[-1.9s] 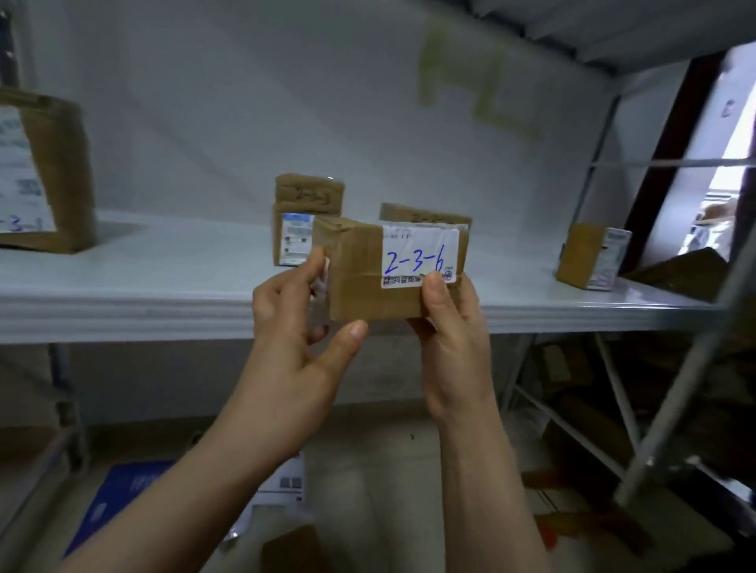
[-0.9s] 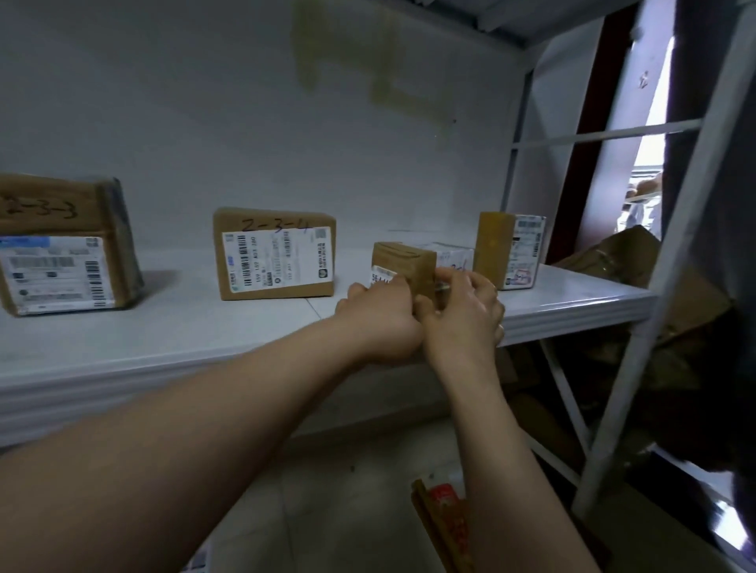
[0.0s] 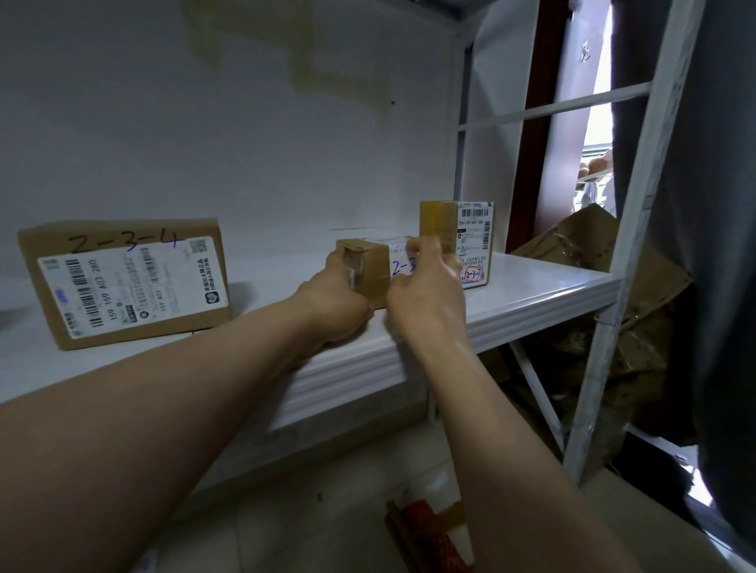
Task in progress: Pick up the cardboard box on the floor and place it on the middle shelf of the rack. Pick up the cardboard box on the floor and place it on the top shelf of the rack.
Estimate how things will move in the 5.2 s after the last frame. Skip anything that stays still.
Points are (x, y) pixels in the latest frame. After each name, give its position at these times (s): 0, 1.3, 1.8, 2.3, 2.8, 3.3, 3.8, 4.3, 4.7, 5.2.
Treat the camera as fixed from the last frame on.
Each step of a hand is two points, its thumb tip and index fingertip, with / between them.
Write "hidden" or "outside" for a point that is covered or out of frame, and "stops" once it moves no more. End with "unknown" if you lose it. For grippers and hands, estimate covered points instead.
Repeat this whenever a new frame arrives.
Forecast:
left hand: (370, 310)/(354, 254) outside outside outside outside unknown
right hand: (399, 278)/(409, 242) outside outside outside outside outside outside outside unknown

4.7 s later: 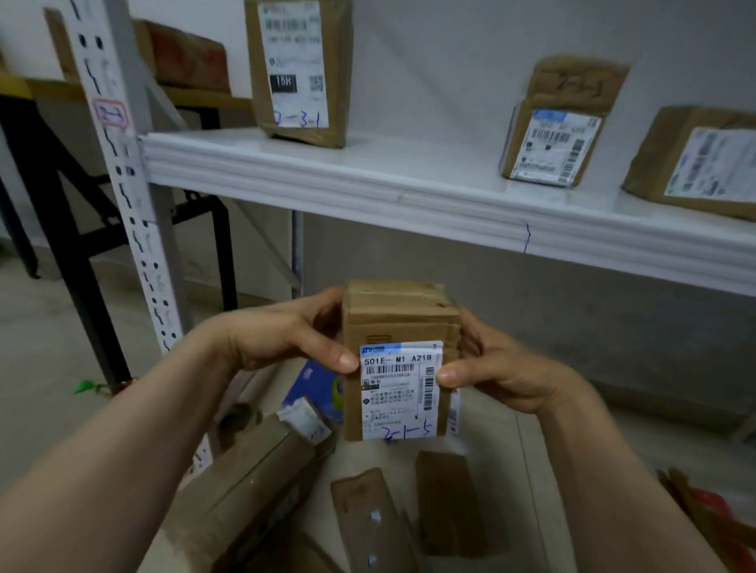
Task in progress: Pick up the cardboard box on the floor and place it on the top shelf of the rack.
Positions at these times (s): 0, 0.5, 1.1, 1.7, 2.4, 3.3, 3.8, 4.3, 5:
cardboard box marked 2-1-5: (399, 360) outside hidden hidden hidden hidden hidden hidden hidden
left hand: (351, 370)/(384, 311) outside outside unknown
right hand: (441, 384)/(415, 319) outside unknown

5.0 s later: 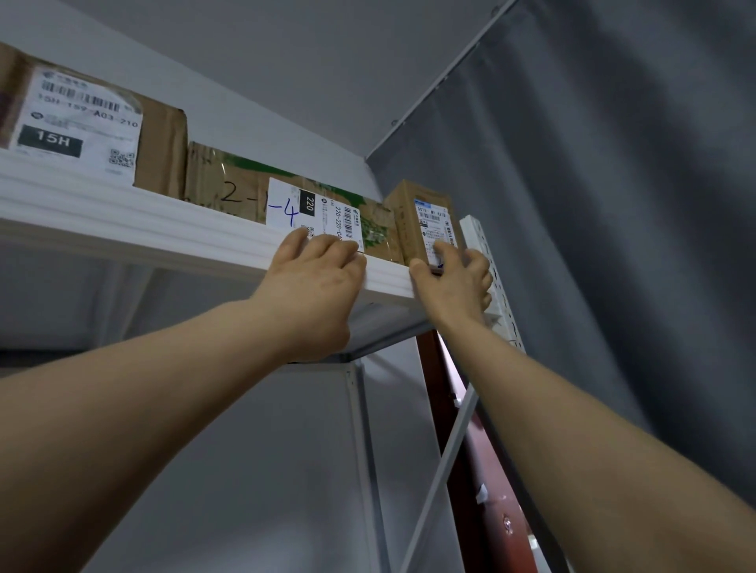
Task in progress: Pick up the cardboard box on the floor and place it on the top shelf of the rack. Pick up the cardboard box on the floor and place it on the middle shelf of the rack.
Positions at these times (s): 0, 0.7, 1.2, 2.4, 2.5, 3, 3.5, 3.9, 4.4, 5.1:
left hand: (342, 310)/(366, 244) (346, 316)/(366, 245) (353, 338)/(365, 262) unknown
right hand: (416, 258)/(436, 241) (410, 262)/(435, 257) (398, 263)/(408, 271) unknown

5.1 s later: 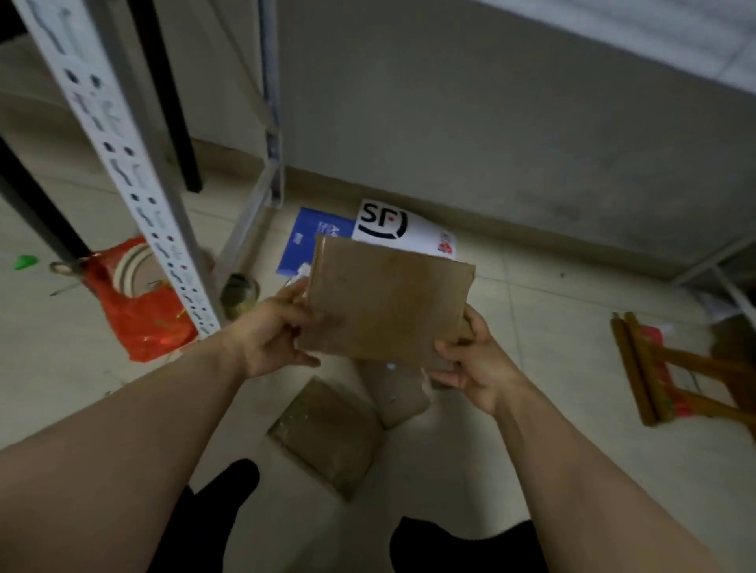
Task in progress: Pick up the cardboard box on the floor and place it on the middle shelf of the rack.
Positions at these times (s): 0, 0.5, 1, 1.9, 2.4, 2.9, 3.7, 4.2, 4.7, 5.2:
large cardboard box marked 2-2-2: (385, 302) (366, 297) (373, 298) (393, 328) (366, 361) (375, 375) hidden hidden hidden hidden
left hand: (327, 317)/(329, 284) (299, 261)/(311, 252) (304, 281)/(314, 244) (327, 325)/(333, 316) (353, 314)/(347, 358) (334, 311)/(331, 345) unknown
right hand: (433, 348)/(449, 305) (440, 273)/(423, 282) (462, 261)/(427, 270) (478, 290)/(434, 301) (401, 320)/(395, 327) (397, 355)/(394, 364) unknown

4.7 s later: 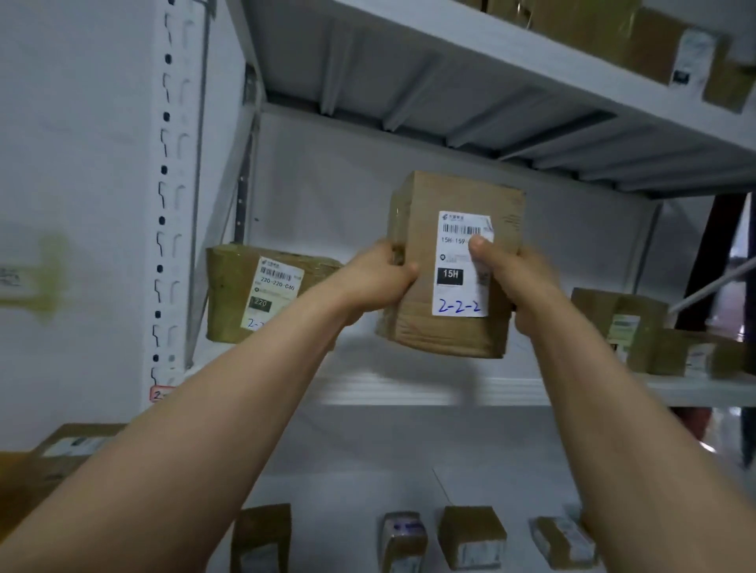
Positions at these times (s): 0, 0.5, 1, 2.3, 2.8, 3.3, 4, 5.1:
large cardboard box marked 2-2-2: (454, 265) (396, 294) (395, 292) hidden hidden hidden hidden hidden
left hand: (416, 262)/(415, 256) (367, 328)/(350, 321) (372, 342)/(370, 340) outside unknown
right hand: (468, 242)/(473, 248) (421, 341)/(423, 341) (421, 333)/(430, 345) outside outside outside outside outside

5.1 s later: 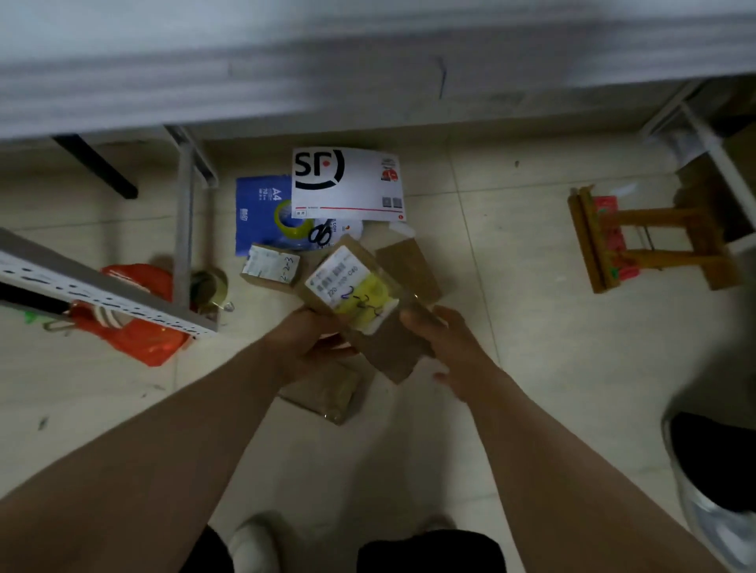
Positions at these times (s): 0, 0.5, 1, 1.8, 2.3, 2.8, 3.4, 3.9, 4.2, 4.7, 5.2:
right hand: (399, 313)/(419, 302) outside unknown

